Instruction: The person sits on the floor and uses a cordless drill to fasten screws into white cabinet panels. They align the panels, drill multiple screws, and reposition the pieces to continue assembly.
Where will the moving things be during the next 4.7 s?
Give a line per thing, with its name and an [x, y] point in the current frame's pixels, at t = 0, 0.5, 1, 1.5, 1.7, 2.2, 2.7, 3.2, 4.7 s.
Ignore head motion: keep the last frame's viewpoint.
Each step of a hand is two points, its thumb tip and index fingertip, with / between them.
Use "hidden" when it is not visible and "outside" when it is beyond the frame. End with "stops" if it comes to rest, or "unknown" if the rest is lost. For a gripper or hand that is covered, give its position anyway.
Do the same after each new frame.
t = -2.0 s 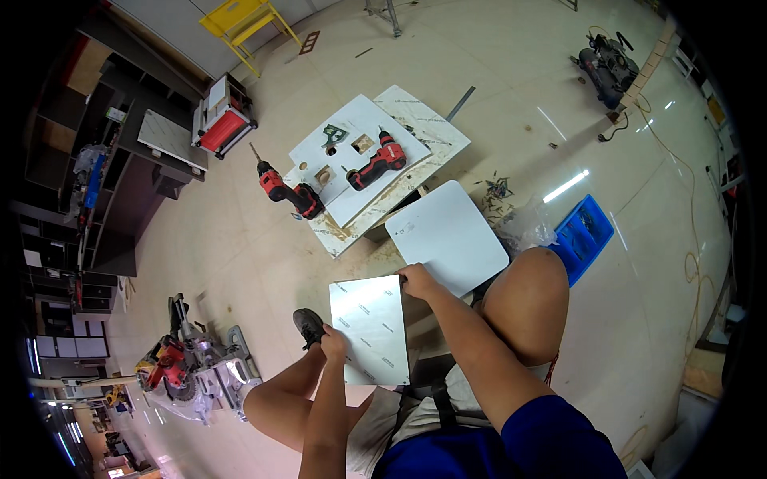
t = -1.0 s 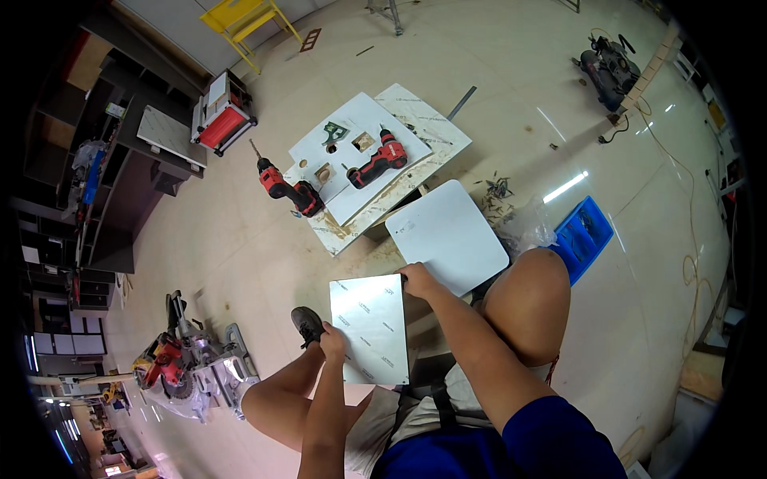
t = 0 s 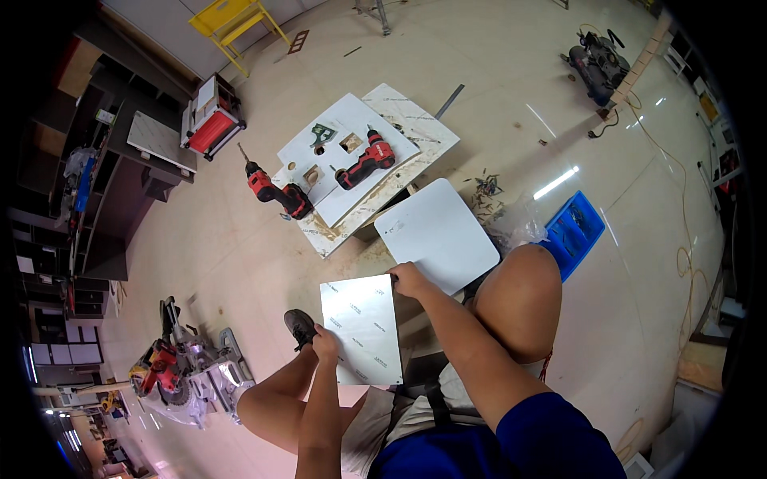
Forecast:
left hand: [317, 322]/[323, 335] [315, 322]/[326, 334] [314, 316]/[318, 323] [268, 429]/[250, 427] unknown
right hand: [393, 281]/[384, 276] [392, 281]/[386, 275] [404, 201]/[392, 189] [517, 341]/[524, 313] [505, 323]/[517, 296] [488, 311]/[493, 281] [568, 300]/[569, 289] [549, 326]/[547, 315] [501, 210]/[501, 211]

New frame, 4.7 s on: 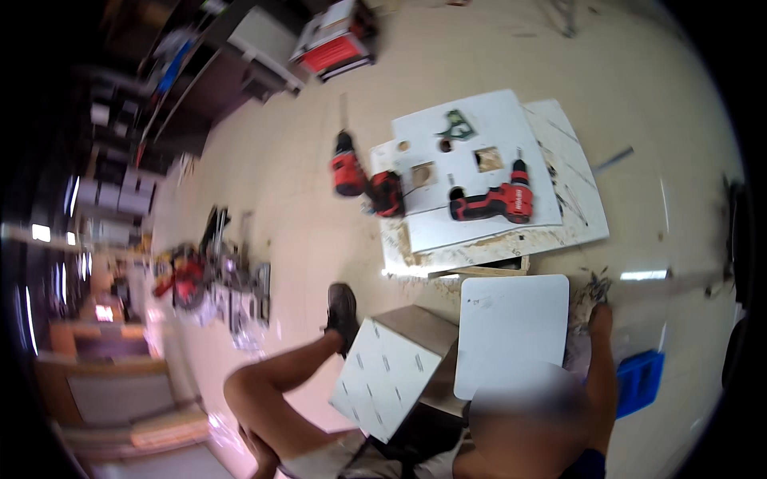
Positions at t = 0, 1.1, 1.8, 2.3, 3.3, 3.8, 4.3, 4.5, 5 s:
small red and black cordless drill: [500, 201] [500, 201] [500, 201] [516, 196] [635, 406] outside outside outside hidden
left hand: [252, 423]/[250, 409] outside [250, 378]/[254, 377] [262, 385]/[265, 383] [269, 377]/[267, 374] [262, 372]/[265, 366] [266, 373]/[268, 373] [266, 371]/[267, 368] [241, 371]/[243, 366]
right hand: [605, 312]/[604, 313] outside/[320, 472] [498, 446]/[508, 421] [496, 195]/[523, 219] [560, 445]/[597, 374] outside/[501, 477] outside outside [504, 473]/[544, 427]

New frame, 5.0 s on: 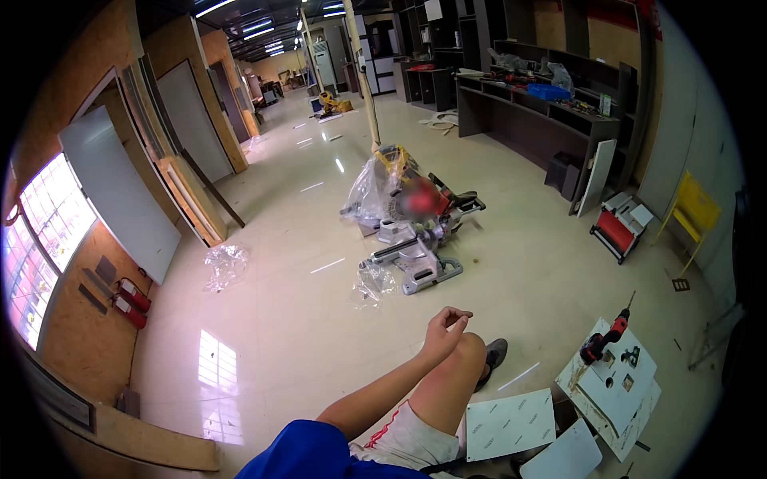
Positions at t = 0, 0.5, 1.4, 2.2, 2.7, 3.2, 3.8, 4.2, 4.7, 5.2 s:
small red and black cordless drill: hidden hidden outside outside outside [525, 469] [534, 429] [547, 417] [555, 415] [558, 421]
small metal screw: hidden hidden [550, 451] [532, 444] [556, 431] [591, 433] [578, 420] [560, 423] [536, 428] [536, 432]
left hand: [462, 319]/[463, 317] [467, 335]/[465, 331] [547, 439]/[548, 443] [536, 438]/[534, 445] [553, 431]/[548, 445] [459, 475]/[494, 452] [510, 442]/[517, 434] [516, 424]/[523, 418] [539, 420]/[550, 410] [543, 426]/[552, 418]
right hand: outside outside/[592, 475] outside outside outside [495, 465]/[535, 450] [572, 449]/[565, 425] [557, 424]/[556, 414] [533, 427]/[538, 420] [534, 431]/[538, 426]

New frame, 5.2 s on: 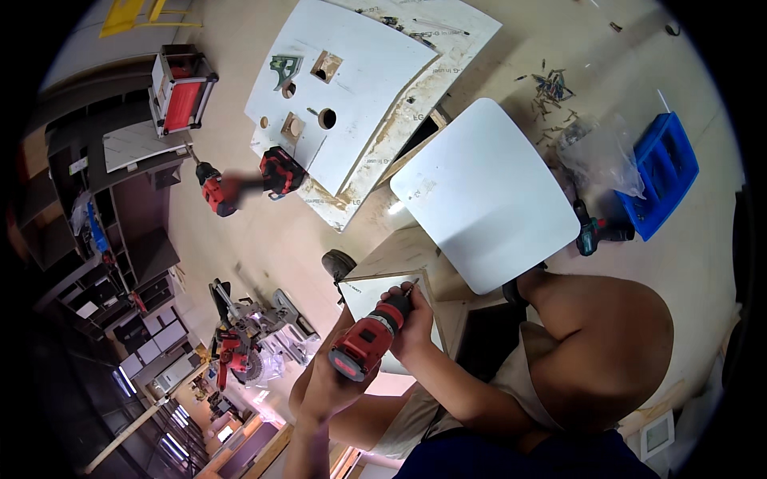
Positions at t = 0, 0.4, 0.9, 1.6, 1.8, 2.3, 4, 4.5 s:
small red and black cordless drill: [369, 338] [370, 342] [371, 342] [377, 341] [386, 334] [386, 327] [376, 346] [374, 347]
left hand: [377, 362]/[367, 337] [379, 366]/[369, 336] [378, 366]/[369, 337] [380, 363]/[375, 335] [383, 360]/[381, 331] [380, 352]/[375, 329] [385, 368]/[378, 339] [385, 367]/[374, 347]
right hand: [415, 284]/[404, 288] [414, 284]/[403, 288] [413, 285]/[402, 289] [416, 287]/[399, 288] [430, 293]/[416, 304] [663, 314]/[665, 273] [425, 267]/[433, 265] [425, 265]/[434, 265]

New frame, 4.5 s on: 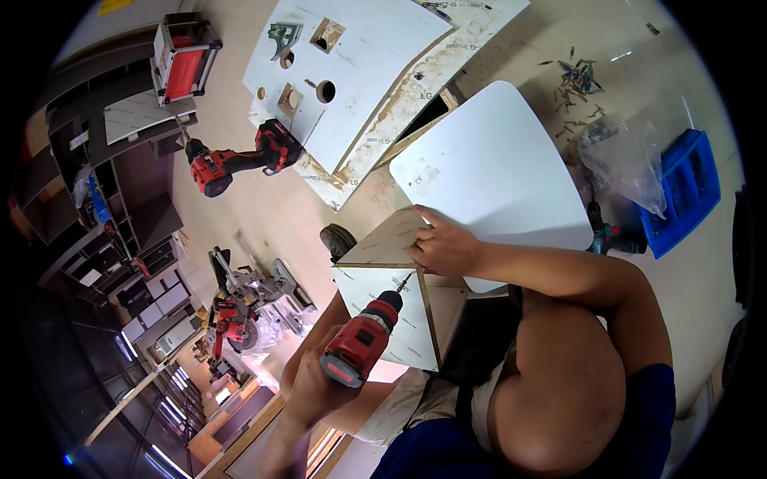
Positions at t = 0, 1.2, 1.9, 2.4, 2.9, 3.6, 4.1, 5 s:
left hand: [368, 364]/[360, 343] [364, 364]/[361, 339] [359, 369]/[344, 338] [363, 364]/[355, 339] [362, 368]/[354, 341] [357, 374]/[339, 339] [362, 368]/[354, 339] [362, 368]/[358, 337]

